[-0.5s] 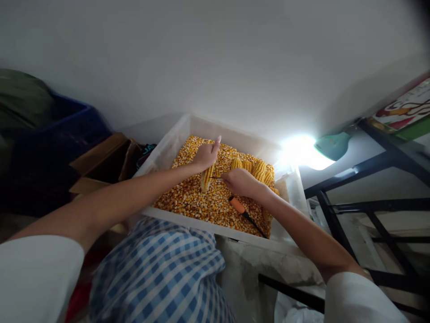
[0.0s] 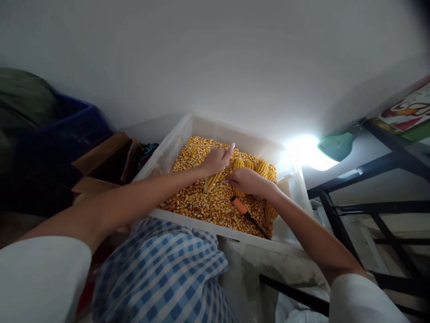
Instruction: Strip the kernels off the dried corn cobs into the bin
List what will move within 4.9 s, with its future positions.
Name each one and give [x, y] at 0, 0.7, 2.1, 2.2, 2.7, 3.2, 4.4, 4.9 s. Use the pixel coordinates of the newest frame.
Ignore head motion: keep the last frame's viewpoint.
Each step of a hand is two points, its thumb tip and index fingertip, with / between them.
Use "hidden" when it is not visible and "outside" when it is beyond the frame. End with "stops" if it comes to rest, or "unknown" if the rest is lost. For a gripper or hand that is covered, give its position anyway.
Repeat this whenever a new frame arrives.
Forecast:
left hand: [233, 147]/[227, 165] [236, 150]/[229, 167] [222, 139]/[220, 158] [221, 139]/[220, 157] [218, 138]/[218, 156] [218, 138]/[218, 156] [216, 138]/[216, 156] [220, 140]/[217, 158]

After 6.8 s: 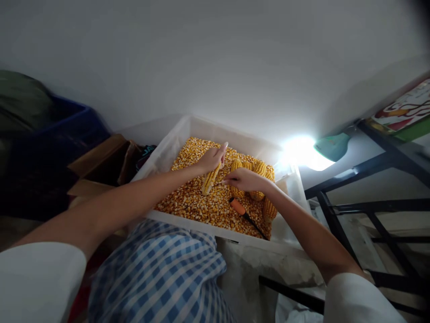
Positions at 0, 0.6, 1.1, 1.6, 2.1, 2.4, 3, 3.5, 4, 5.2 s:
partly shelled corn cob: [211, 178] [207, 175] [207, 176] [208, 177] [209, 180] [213, 188] [208, 177] [206, 177] [206, 178] [208, 180]
small green-handled screwdriver: [222, 182] [224, 169] [223, 170] [219, 174] [224, 175] [223, 179] [221, 188] [218, 184] [218, 178] [220, 172]
left hand: [227, 146]/[224, 164] [216, 140]/[216, 156] [215, 140]/[216, 157] [219, 142]/[217, 160] [227, 147]/[225, 159] [239, 163]/[239, 167] [219, 144]/[220, 159] [215, 142]/[217, 156] [216, 143]/[218, 158] [223, 147]/[220, 163]
right hand: [224, 185]/[229, 190] [228, 172]/[231, 178] [223, 174]/[227, 178] [225, 183]/[223, 182] [227, 177]/[231, 184] [229, 183]/[232, 188] [221, 187]/[225, 191] [219, 184]/[222, 188] [219, 182]/[220, 185] [225, 177]/[228, 181]

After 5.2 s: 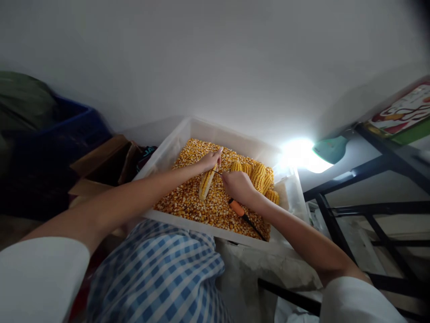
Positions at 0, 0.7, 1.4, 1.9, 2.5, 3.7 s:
small green-handled screwdriver: [220, 173] [224, 175] [228, 171] [226, 177] [224, 175] [225, 171]
left hand: [222, 148]/[220, 164] [231, 155]/[223, 170] [225, 150]/[225, 166] [231, 154]/[229, 170] [226, 150]/[226, 164] [223, 150]/[220, 165]
right hand: [225, 178]/[227, 182] [228, 182]/[230, 187] [230, 174]/[237, 181] [228, 180]/[235, 185] [227, 177]/[230, 182] [225, 173]/[227, 179]

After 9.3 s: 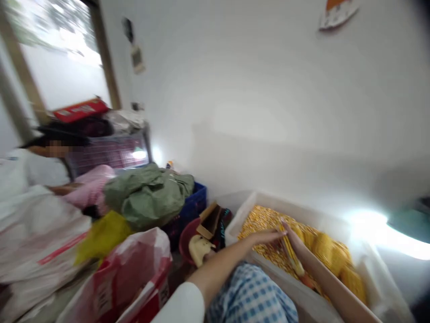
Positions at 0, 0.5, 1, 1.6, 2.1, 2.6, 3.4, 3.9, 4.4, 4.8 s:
partly shelled corn cob: [291, 251] [300, 236] [304, 237] [301, 240] [300, 239] [298, 229] [290, 219] [294, 215] [280, 219] [277, 217]
left hand: [288, 235]/[288, 248] [301, 237]/[296, 241] [306, 235]/[305, 238] [296, 229]/[297, 230] [300, 231]/[302, 231] [301, 230]/[304, 223] [296, 219]/[297, 219] [292, 209]/[288, 206] [286, 202]/[286, 209] [282, 200]/[285, 209]

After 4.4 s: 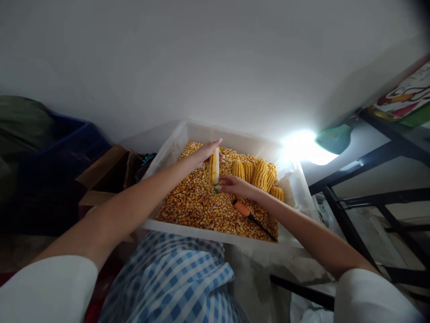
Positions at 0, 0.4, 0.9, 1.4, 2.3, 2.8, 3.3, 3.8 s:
partly shelled corn cob: [215, 165] [211, 162] [206, 167] [208, 169] [211, 175] [211, 174] [210, 175] [214, 178]
small green-handled screwdriver: [216, 189] [218, 183] [230, 174] [225, 166] [225, 167] [225, 167] [225, 167] [228, 170]
left hand: [223, 140]/[222, 149] [218, 137]/[222, 149] [208, 141]/[210, 147] unknown
right hand: [217, 187]/[218, 184] [217, 186]/[218, 184] [230, 179]/[231, 181] [226, 169]/[222, 168] [228, 171]/[223, 173] [228, 171]/[221, 170] [228, 171]/[221, 169] [230, 172]/[226, 176]

